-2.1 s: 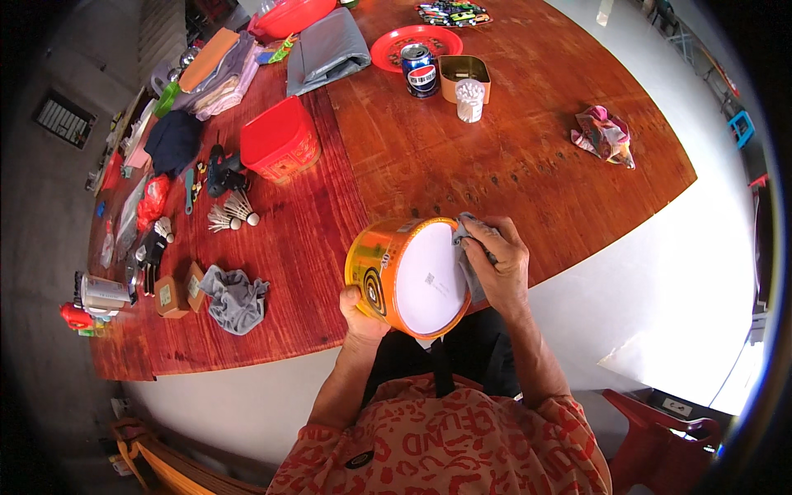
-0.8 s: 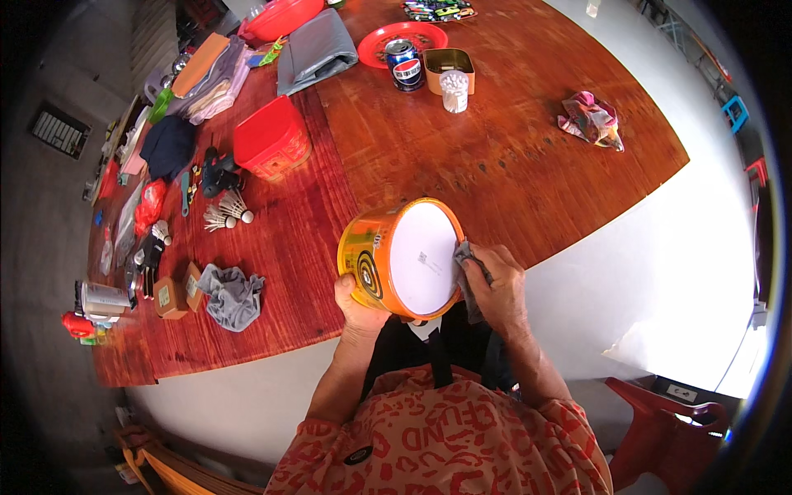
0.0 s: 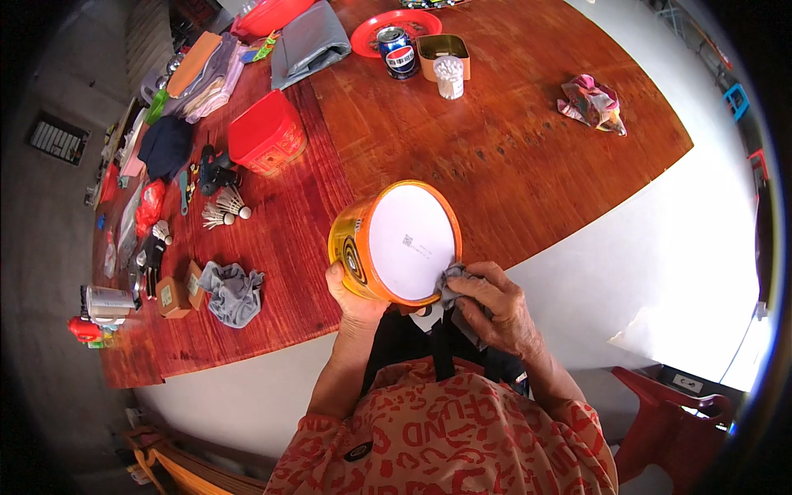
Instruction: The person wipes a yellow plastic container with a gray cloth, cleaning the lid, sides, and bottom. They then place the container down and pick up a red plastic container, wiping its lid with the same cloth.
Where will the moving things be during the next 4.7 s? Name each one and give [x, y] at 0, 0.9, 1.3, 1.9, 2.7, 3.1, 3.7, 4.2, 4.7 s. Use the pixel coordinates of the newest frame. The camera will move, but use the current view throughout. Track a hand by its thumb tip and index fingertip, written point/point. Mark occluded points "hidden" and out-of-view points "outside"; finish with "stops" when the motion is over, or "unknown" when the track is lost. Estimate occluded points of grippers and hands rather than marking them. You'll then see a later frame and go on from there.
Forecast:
gray wiping cloth: [454, 291] [441, 248] [440, 238] [439, 236] [398, 226] [421, 208] [411, 271] [415, 221] [388, 254]
right hand: [461, 303]/[454, 285] [452, 262]/[444, 242] [445, 249]/[446, 222] [443, 245]/[448, 221] [394, 241]/[394, 207] [425, 219]/[423, 196] [427, 300]/[409, 295] [424, 237]/[412, 217] [396, 274]/[379, 262]

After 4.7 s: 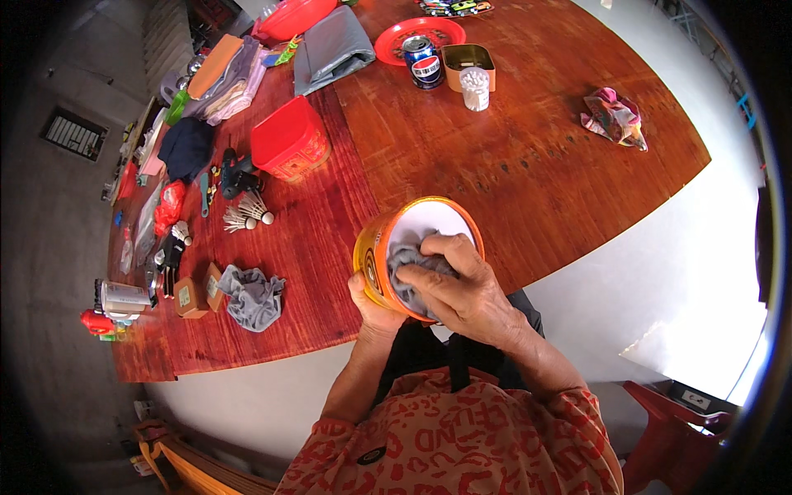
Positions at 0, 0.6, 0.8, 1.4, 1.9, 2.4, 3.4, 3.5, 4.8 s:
gray wiping cloth: [413, 269] [421, 234] [419, 257] [467, 279] [402, 298] [446, 207] [444, 206] [448, 207] [423, 280]
left hand: [342, 274]/[391, 237] [349, 274]/[393, 232] [349, 273]/[394, 233] [344, 269]/[388, 234] [356, 274]/[396, 247] [360, 272]/[398, 234] [361, 276]/[398, 238] [361, 276]/[398, 239] [360, 262]/[402, 227]
right hand: [421, 288]/[405, 276] [428, 254]/[412, 237] [428, 283]/[409, 272] [480, 302]/[466, 302] [413, 329]/[396, 316] [448, 228]/[438, 205] [446, 220]/[438, 201] [450, 218]/[442, 199] [438, 314]/[414, 305]

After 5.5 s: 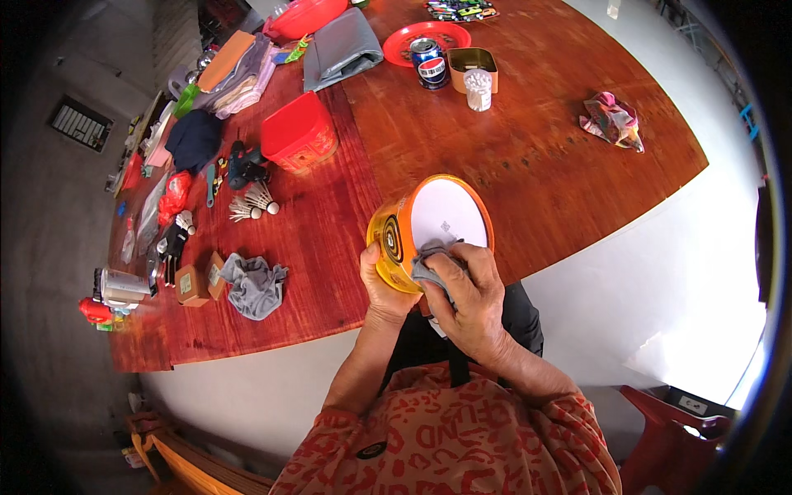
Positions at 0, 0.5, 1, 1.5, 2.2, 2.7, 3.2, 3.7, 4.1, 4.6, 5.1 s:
yellow round plastic container: [429, 235] [425, 229] [427, 230] [434, 224] [450, 238] [451, 245] [457, 253] [453, 242] [453, 227] stops
gray wiping cloth: [432, 266] [474, 263] [483, 267] [464, 269] [470, 228] [452, 227] [437, 223] [429, 226] [428, 196] [414, 199] [428, 208]
left hand: [364, 243]/[403, 218] [359, 235]/[402, 208] [362, 236]/[401, 208] [388, 232]/[412, 210] [441, 255]/[413, 202] [441, 265]/[416, 209] [448, 283]/[418, 214] [451, 279]/[418, 210] [456, 281]/[406, 194] [448, 272]/[405, 187] [454, 273]/[410, 190]
right hand: [427, 282]/[431, 260] [467, 280]/[469, 263] [491, 274]/[485, 255] [458, 289]/[447, 278] [474, 247]/[463, 230] [459, 236]/[453, 225] [451, 234]/[441, 223] [442, 244]/[432, 230] [432, 197]/[422, 189] [434, 224]/[415, 212] [443, 236]/[426, 219]

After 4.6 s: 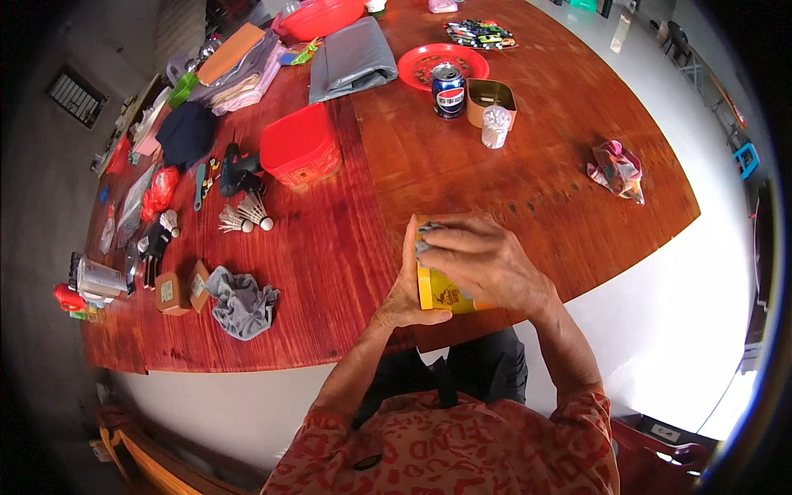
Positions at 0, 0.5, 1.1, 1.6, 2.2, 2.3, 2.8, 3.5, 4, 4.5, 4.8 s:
yellow round plastic container: [455, 267] [457, 264] [455, 245] [451, 241] [461, 256] [459, 253] [432, 262] [437, 291] [435, 298] [433, 297] [423, 284]
gray wiping cloth: [429, 244] [442, 253] [464, 239] [478, 225] [482, 234] [477, 240] [473, 234] [489, 258] [459, 275] [485, 262] [466, 287]
left hand: [451, 313]/[412, 222] [456, 315]/[417, 225] [457, 290]/[408, 209] [461, 282]/[398, 214] [445, 290]/[487, 187] [447, 293]/[487, 194] [429, 304]/[418, 213] [443, 336]/[390, 255] [452, 331]/[400, 264] [439, 340]/[376, 259] [429, 338]/[365, 250]
right hand: [446, 270]/[430, 258] [453, 282]/[439, 265] [460, 275]/[449, 260] [474, 255]/[468, 235] [476, 270]/[470, 250] [473, 271]/[469, 249] [468, 260]/[465, 234] [488, 272]/[486, 244] [451, 309]/[446, 283] [488, 267]/[486, 238] [473, 305]/[467, 282]

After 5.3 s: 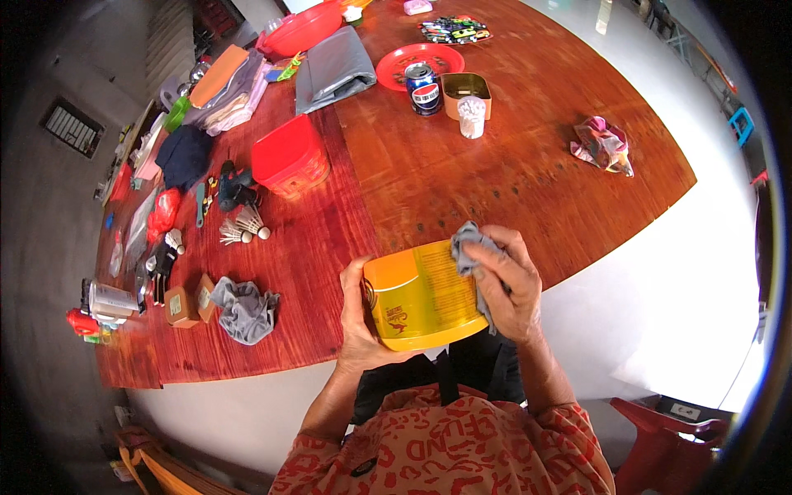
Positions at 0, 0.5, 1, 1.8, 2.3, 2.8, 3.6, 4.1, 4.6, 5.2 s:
yellow round plastic container: [423, 295] [426, 288] [427, 298] [430, 291] [409, 269] [423, 282] [419, 286] [419, 288] [427, 279] [426, 279]
gray wiping cloth: [470, 252] [437, 295] [459, 255] [483, 257] [455, 279] [474, 257] [481, 273] [457, 268] [478, 289] [454, 277]
left hand: [430, 334]/[366, 256] [443, 322]/[387, 255] [450, 329]/[388, 259] [426, 339]/[371, 251] [429, 313]/[349, 250] [386, 327]/[364, 250] [347, 306]/[376, 272] [363, 309]/[388, 270] [385, 307]/[383, 245] [395, 312]/[385, 245]
right hand: [474, 274]/[462, 251] [435, 325]/[419, 311] [457, 277]/[445, 255] [490, 266]/[477, 240] [464, 298]/[450, 274] [481, 276]/[467, 251] [486, 293]/[473, 266] [471, 295]/[450, 280] [486, 308]/[469, 294] [453, 303]/[446, 278]

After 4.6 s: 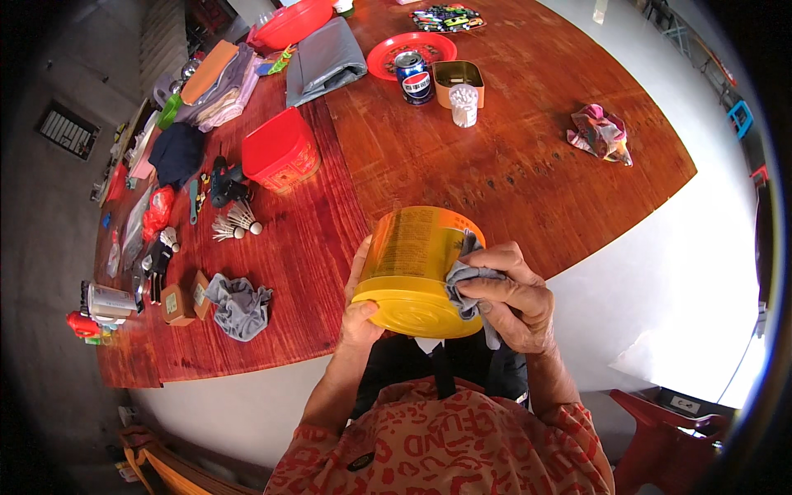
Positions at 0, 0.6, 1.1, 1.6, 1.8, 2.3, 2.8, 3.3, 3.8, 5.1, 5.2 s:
yellow round plastic container: [418, 272] [417, 272] [405, 255] [413, 237] [420, 236] stops
gray wiping cloth: [469, 283] [443, 271] [461, 273] [457, 224] [456, 240] [452, 218] [432, 235] [420, 215] [402, 211] [393, 259] [396, 263]
left hand: [374, 303]/[374, 238] [384, 307]/[374, 238] [348, 265]/[381, 237] [370, 245]/[394, 229] [380, 242]/[399, 230] [387, 235]/[387, 229] [388, 248]/[379, 224] [398, 258]/[378, 221] [404, 262]/[378, 223] [369, 248]/[381, 220] [372, 245]/[383, 219]
right hand: [478, 303]/[459, 289] [443, 298]/[434, 273] [449, 292]/[478, 243] [465, 251]/[457, 217] [462, 264]/[453, 230] [463, 238]/[452, 207] [444, 264]/[427, 234] [429, 235]/[415, 214] [411, 234]/[393, 207] [407, 283]/[376, 268] [410, 286]/[380, 272]

